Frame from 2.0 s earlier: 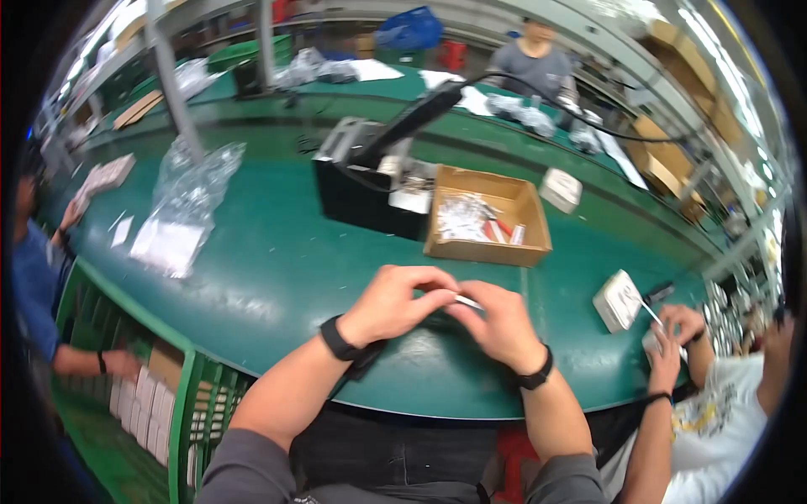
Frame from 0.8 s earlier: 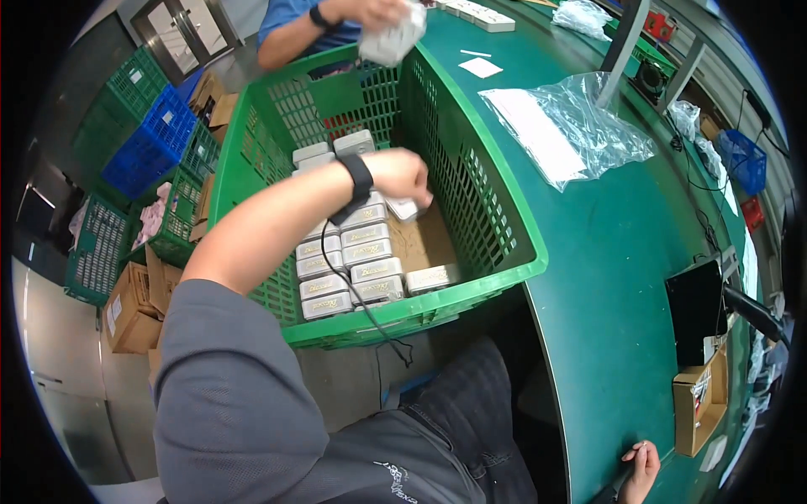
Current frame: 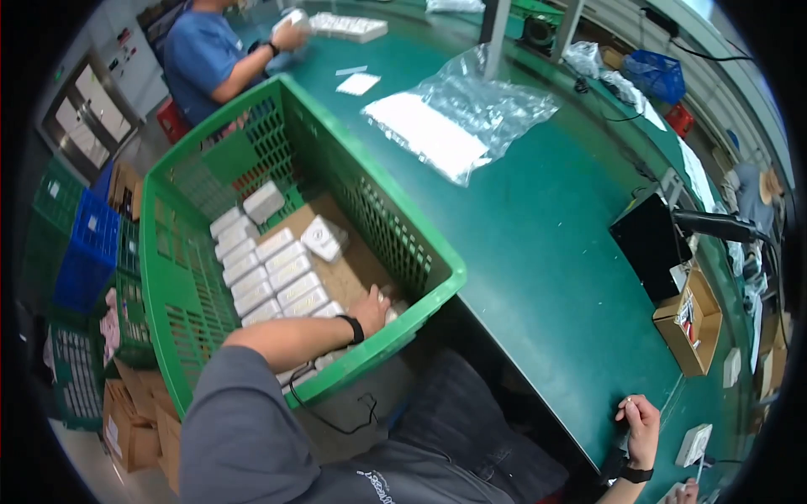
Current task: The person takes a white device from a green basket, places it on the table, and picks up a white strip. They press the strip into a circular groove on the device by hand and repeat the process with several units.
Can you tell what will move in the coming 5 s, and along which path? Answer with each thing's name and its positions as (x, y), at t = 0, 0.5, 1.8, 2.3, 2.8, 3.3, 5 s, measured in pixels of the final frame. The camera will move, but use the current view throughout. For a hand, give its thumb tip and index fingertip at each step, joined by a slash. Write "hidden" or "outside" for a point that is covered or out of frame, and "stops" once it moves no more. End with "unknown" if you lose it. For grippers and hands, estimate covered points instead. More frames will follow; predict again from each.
white CD-player-like device: (395, 314) (364, 276) (638, 314) stops
white CD-player-like device: (385, 301) (358, 265) (633, 275) (618, 281) stops
white CD-player-like device: hidden hidden hidden hidden (353, 348) hidden (580, 240)
white CD-player-like device: hidden hidden hidden (325, 325) (340, 334) hidden (566, 200)
white strip: (624, 402) (617, 395) (624, 392) (640, 390) (647, 386) (633, 379) (630, 389)
left hand: (388, 310)/(383, 303) (361, 300)/(362, 251) (623, 314)/(631, 234) (322, 214)/(301, 196) (344, 354)/(350, 327) (402, 310)/(421, 287) (562, 212)/(557, 142)
right hand: (631, 402)/(624, 409) (621, 398)/(613, 401) (627, 396)/(616, 398) (645, 389)/(637, 395) (654, 381)/(646, 386) (638, 381)/(625, 387) (632, 392)/(619, 398)

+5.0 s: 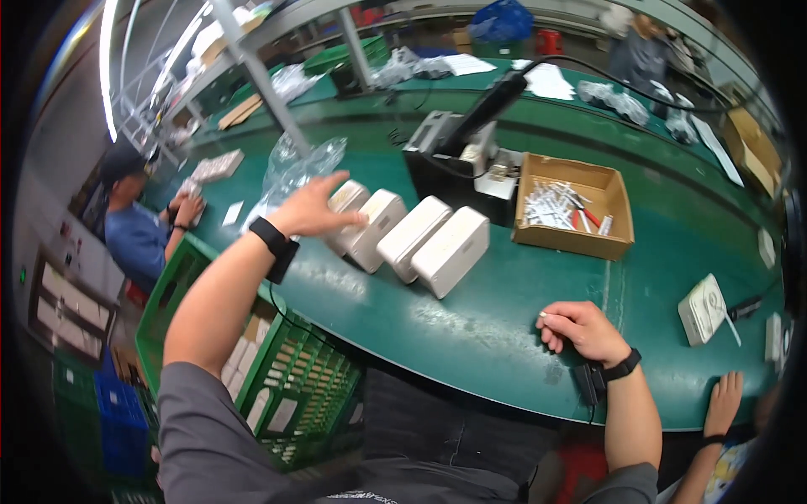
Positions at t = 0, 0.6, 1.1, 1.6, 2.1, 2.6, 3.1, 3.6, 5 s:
white CD-player-like device: (451, 251) (451, 251) (451, 251) (451, 251) (451, 251) (451, 251) (451, 251) (451, 251) (505, 303)
white CD-player-like device: hidden (283, 385) (283, 385) (291, 389) (294, 386) (183, 299) (310, 223) stops
white CD-player-like device: hidden (270, 375) (270, 375) (278, 379) (284, 379) (159, 289) (284, 220) stops
white strip: (543, 315) (573, 302) (578, 298) (579, 298) (562, 299) (547, 309) (542, 311) (537, 310) (557, 294)
left hand: (353, 221)/(336, 173) (288, 388)/(271, 362) (310, 405)/(279, 379) (305, 407)/(281, 379) (297, 397)/(285, 374) (193, 320)/(160, 276) (309, 232)/(282, 193) (392, 251)/(389, 207) (481, 322)/(483, 295)
right hand: (545, 317)/(538, 330) (577, 296)/(574, 307) (580, 294)/(574, 300) (583, 293)/(578, 304) (565, 298)/(559, 310) (550, 310)/(545, 322) (545, 312)/(537, 324) (539, 313)/(531, 324) (560, 296)/(548, 305)

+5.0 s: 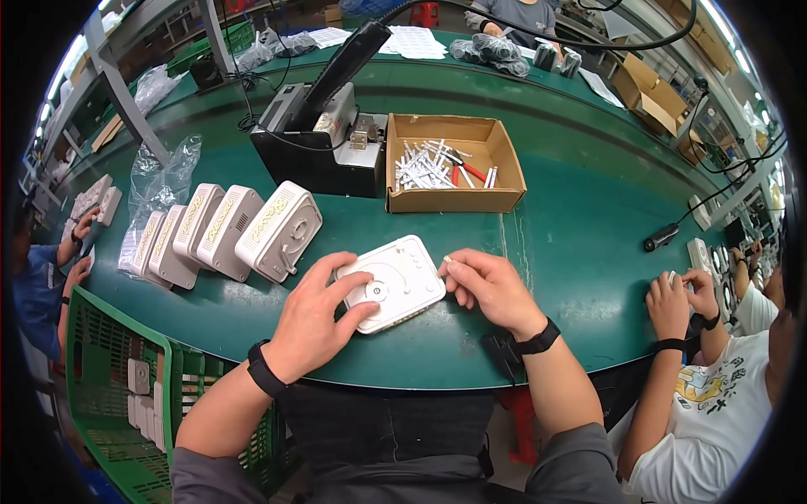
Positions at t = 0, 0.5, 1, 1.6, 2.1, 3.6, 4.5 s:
white CD-player-like device: (391, 283) (397, 292) (426, 285) (419, 268) (420, 266) (396, 259) (383, 261)
white strip: (448, 261) (430, 303) (448, 253) (438, 282) (455, 294) (453, 291) (451, 286)
left hand: (371, 311)/(364, 282) (370, 303)/(368, 295) (410, 287)/(412, 278) (415, 297)/(419, 286) (413, 292)/(411, 289) stops
right hand: (451, 263)/(440, 274) (435, 306)/(427, 307) (453, 259)/(443, 266) (446, 286)/(440, 278) (443, 299)/(441, 295) (438, 299)/(435, 295) (439, 287)/(439, 281)

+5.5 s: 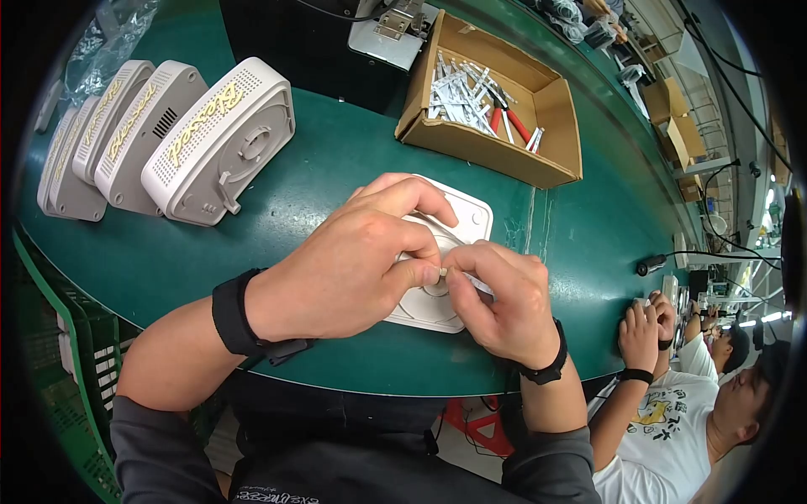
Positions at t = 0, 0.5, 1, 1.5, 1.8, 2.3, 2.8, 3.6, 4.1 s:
white CD-player-like device: (434, 253) (418, 322) (555, 472) (658, 355) (745, 400) (745, 400) (745, 400) hidden hidden
white CD-player-like device: (221, 142) (221, 142) (263, 113) (318, 157) (402, 228) (401, 265) (412, 296) stops
white strip: (468, 278) (470, 268) (511, 279) (511, 279) hidden hidden hidden hidden hidden
red-handled cutting pliers: (503, 112) (503, 112) (503, 112) (503, 112) (503, 112) (502, 117) (520, 87) (367, 111) (353, 108)
left hand: (429, 275)/(426, 269) (431, 267)/(428, 259) (291, 132)/(280, 67) (333, 142)/(328, 76) (400, 180)/(387, 151) (404, 226)/(389, 186) (412, 262)/(399, 215) (376, 109)/(388, 131) (357, 97)/(374, 124)
right hand: (451, 274)/(448, 266) (451, 265)/(449, 258) (377, 309)/(412, 241) (499, 277)/(524, 244) (549, 176)/(562, 156) (518, 105)/(532, 102) (531, 98)/(537, 92) (512, 88)/(509, 86) (483, 116)/(486, 107)

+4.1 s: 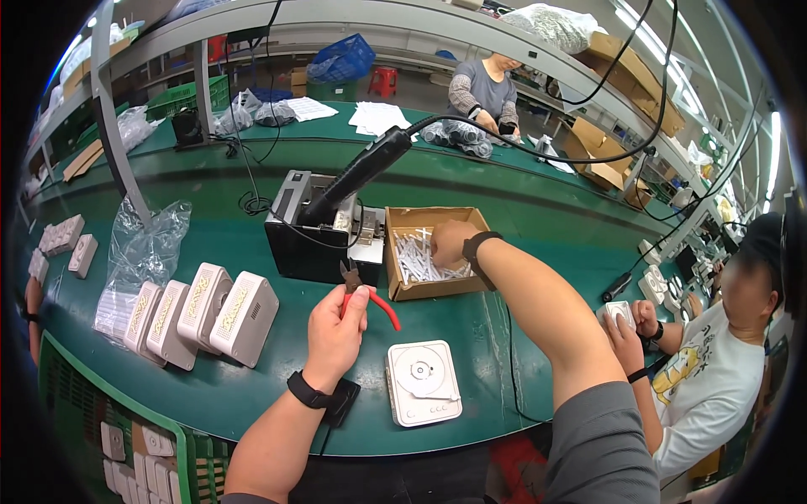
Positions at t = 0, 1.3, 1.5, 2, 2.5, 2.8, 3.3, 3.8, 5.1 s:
shallow cardboard box: (436, 252) (452, 244) (465, 233) (452, 237) (456, 228) (458, 224) (486, 206) (432, 243) (436, 245)
red-handled cutting pliers: (361, 291) (358, 291) (360, 292) (363, 291) (362, 290) (361, 290) (359, 290) (356, 295) (438, 241)
pile of white strips: (416, 256) (440, 252) (460, 246) (444, 286) (426, 313) stops
right hand: (439, 259)/(439, 251) (503, 240)/(505, 235) (526, 230)/(527, 214) (518, 249)/(519, 211) (529, 249)/(527, 212) (531, 247)/(528, 210) (540, 217)/(547, 190) (486, 235)/(490, 240) (468, 235)/(470, 235)

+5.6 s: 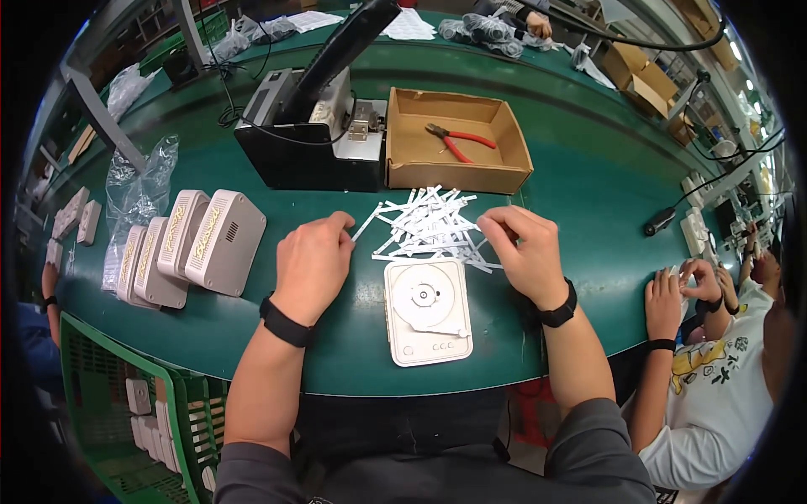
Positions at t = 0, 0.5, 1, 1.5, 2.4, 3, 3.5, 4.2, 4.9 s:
white strip: hidden hidden (466, 269) (445, 263) (441, 260) (467, 276) (456, 277) (462, 281) (466, 285)
left hand: (346, 241)/(345, 228) (341, 225)/(336, 206) (325, 234)/(324, 221) (422, 287)/(422, 265) (427, 288)/(423, 282) (425, 318)/(425, 299) (433, 302)/(429, 290) (428, 299)/(426, 289) (434, 300)/(432, 295)
right hand: (485, 222)/(487, 220) (477, 231)/(478, 229) (468, 239)/(468, 237) (456, 252)/(439, 251) (444, 267)/(440, 272) (461, 281)/(455, 278) (443, 297)/(446, 279) (445, 292)/(448, 286) (467, 288)/(460, 281)

